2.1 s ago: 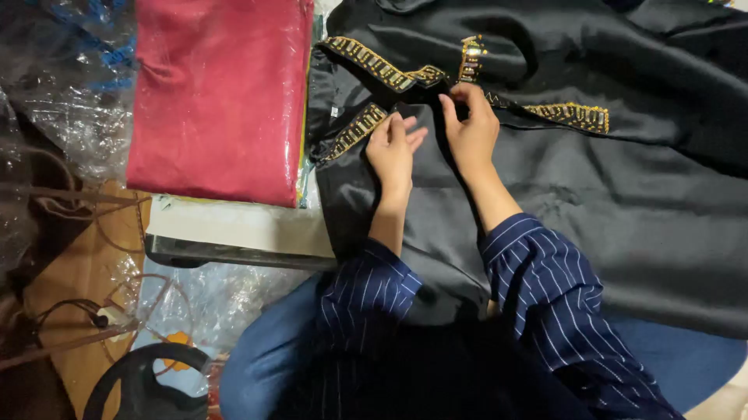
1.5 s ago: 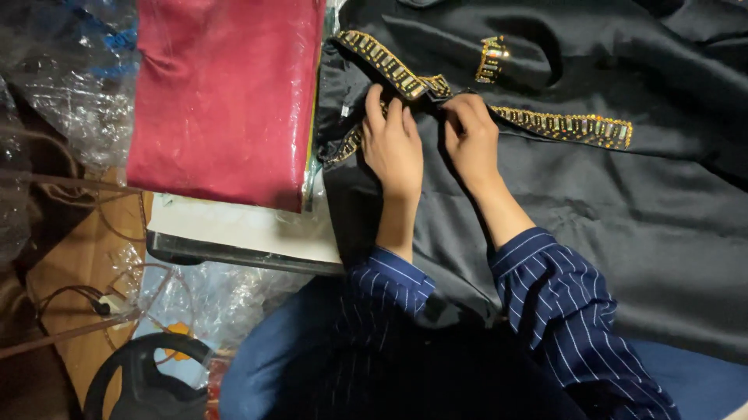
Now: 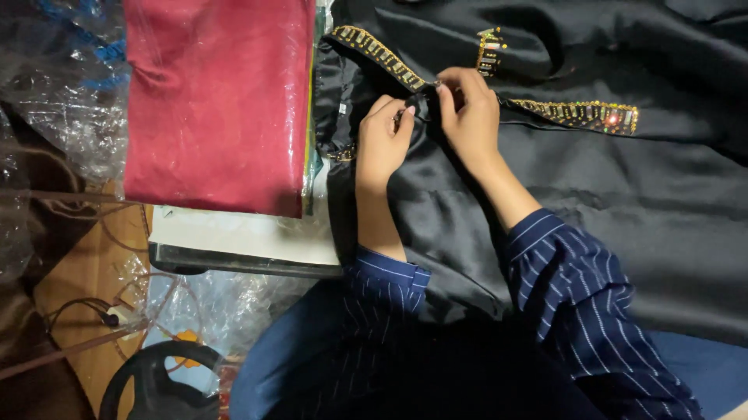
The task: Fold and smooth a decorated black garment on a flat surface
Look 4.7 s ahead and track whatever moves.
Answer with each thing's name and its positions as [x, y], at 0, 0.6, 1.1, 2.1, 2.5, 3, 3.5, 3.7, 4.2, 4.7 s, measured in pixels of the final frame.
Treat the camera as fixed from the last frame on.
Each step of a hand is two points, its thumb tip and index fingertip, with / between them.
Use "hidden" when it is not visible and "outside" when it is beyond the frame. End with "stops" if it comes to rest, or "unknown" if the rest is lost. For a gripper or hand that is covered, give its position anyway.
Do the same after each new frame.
black satin shirt with gold beaded trim: [590, 126] [597, 130] [599, 130] [610, 135] stops
left hand: [409, 113]/[410, 112] [410, 125]/[411, 108] [407, 119]/[407, 108] [429, 120]/[421, 114] [425, 121]/[420, 115] [425, 116]/[417, 112] [419, 123]/[414, 113] [416, 124]/[416, 114] [417, 121]/[415, 109] [417, 116]/[410, 113]
right hand: [444, 90]/[442, 81] [415, 117]/[424, 99] [434, 108]/[431, 94] [446, 110]/[437, 106] [448, 114]/[432, 108] [438, 117]/[431, 106] [432, 123]/[428, 110] [431, 124]/[428, 111] [433, 118]/[434, 109] [433, 115]/[434, 105]

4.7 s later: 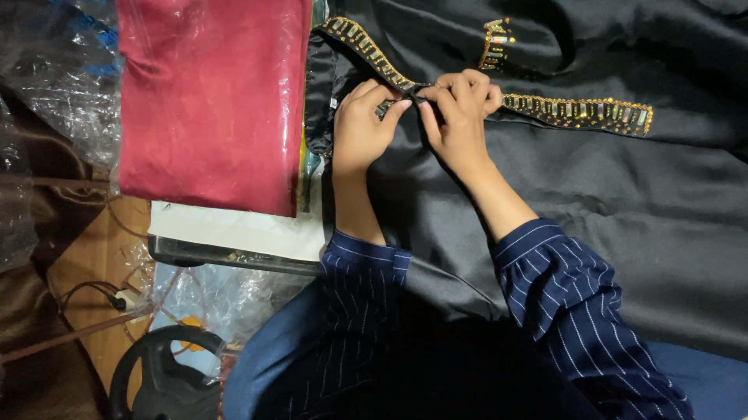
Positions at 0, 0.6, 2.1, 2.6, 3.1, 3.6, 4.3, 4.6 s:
left hand: [404, 105]/[397, 101] [406, 103]/[400, 99] [407, 95]/[405, 85] [409, 95]/[403, 88] [412, 95]/[417, 87] [404, 100]/[408, 93] stops

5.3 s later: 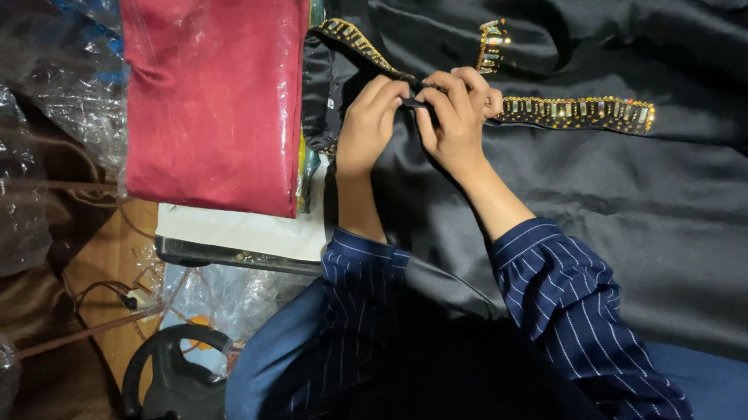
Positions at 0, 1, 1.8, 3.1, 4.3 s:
left hand: [399, 102]/[408, 92] [404, 106]/[413, 83] [410, 106]/[410, 89] [417, 115]/[421, 72] [444, 113]/[441, 114]
right hand: [418, 105]/[421, 96] [416, 103]/[418, 92] [416, 110]/[422, 102] [462, 99]/[461, 92] [453, 113]/[457, 107]

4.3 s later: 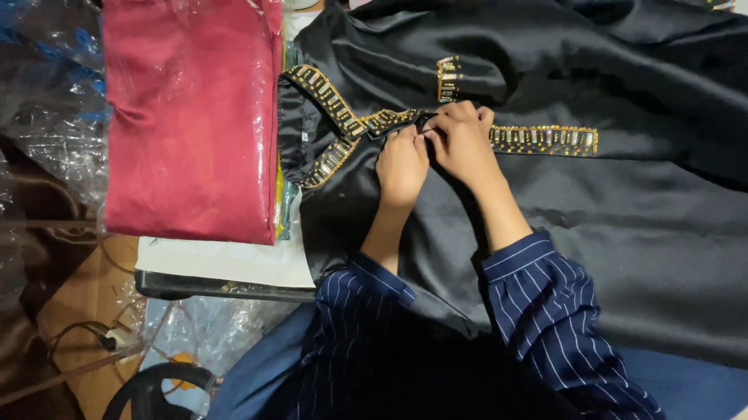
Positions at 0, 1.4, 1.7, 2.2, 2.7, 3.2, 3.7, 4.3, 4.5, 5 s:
left hand: [419, 136]/[417, 138] [424, 141]/[422, 142] [423, 141]/[419, 142] [422, 142]/[426, 143] [427, 142]/[419, 145] [424, 140]/[420, 136] [422, 143]/[423, 155] [425, 138]/[419, 155] [427, 139]/[420, 152] [432, 143]/[431, 167]
right hand: [427, 137]/[431, 131] [435, 133]/[437, 134] [433, 135]/[435, 135] [428, 145]/[434, 136] [434, 148]/[431, 138] [440, 149]/[436, 137] [437, 139]/[436, 141] [434, 139]/[437, 142] [434, 139]/[436, 140] [439, 143]/[439, 139]

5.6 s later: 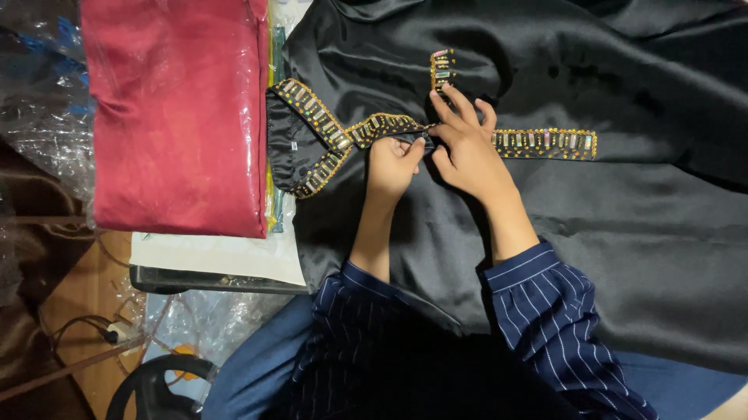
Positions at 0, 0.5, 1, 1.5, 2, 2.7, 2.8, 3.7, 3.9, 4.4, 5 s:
black satin shirt with gold beaded trim: [552, 154] [552, 154] [553, 157] [547, 162] [544, 175] [550, 175] [549, 179] [558, 185] [553, 180] [553, 170] [545, 164]
left hand: [426, 141]/[422, 159] [423, 141]/[417, 162] [417, 137]/[409, 160] [409, 147]/[401, 162] [407, 155]/[402, 177] [407, 165]/[406, 188] [407, 168]/[405, 187] [481, 205]/[480, 195] [479, 192]/[476, 173] [493, 172]/[486, 163] [513, 173]/[506, 163]
right hand: [438, 147]/[433, 136] [433, 138]/[434, 135] [427, 140]/[435, 136] [424, 157]/[426, 144] [433, 163]/[430, 157] [482, 161]/[473, 154] [488, 169]/[478, 156] [511, 158]/[507, 142] [516, 171]/[508, 164] [523, 173]/[522, 165] [526, 167]/[526, 165]

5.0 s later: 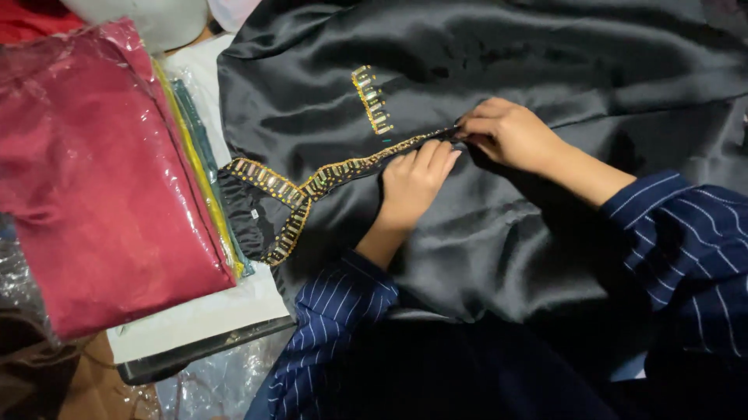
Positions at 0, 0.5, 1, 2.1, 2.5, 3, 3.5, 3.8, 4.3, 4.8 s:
black satin shirt with gold beaded trim: [485, 131] [491, 122] [500, 118] [500, 115] [487, 113] [508, 101] [512, 110] [510, 113] [509, 115] [498, 122]
left hand: [458, 151]/[448, 143] [446, 138]/[442, 124] [447, 137]/[449, 132] [455, 129]/[453, 128] [562, 75]/[551, 57] [626, 20]/outside [625, 2]/outside outside outside outside
right hand: [470, 140]/[469, 138] [465, 140]/[462, 135] [454, 164]/[470, 162] [599, 67]/[573, 79] [596, 68]/[594, 75] [643, 51]/[638, 64] [665, 64]/[651, 82] [664, 71]/[653, 93] [685, 64]/[663, 95] [650, 82]/[635, 109]

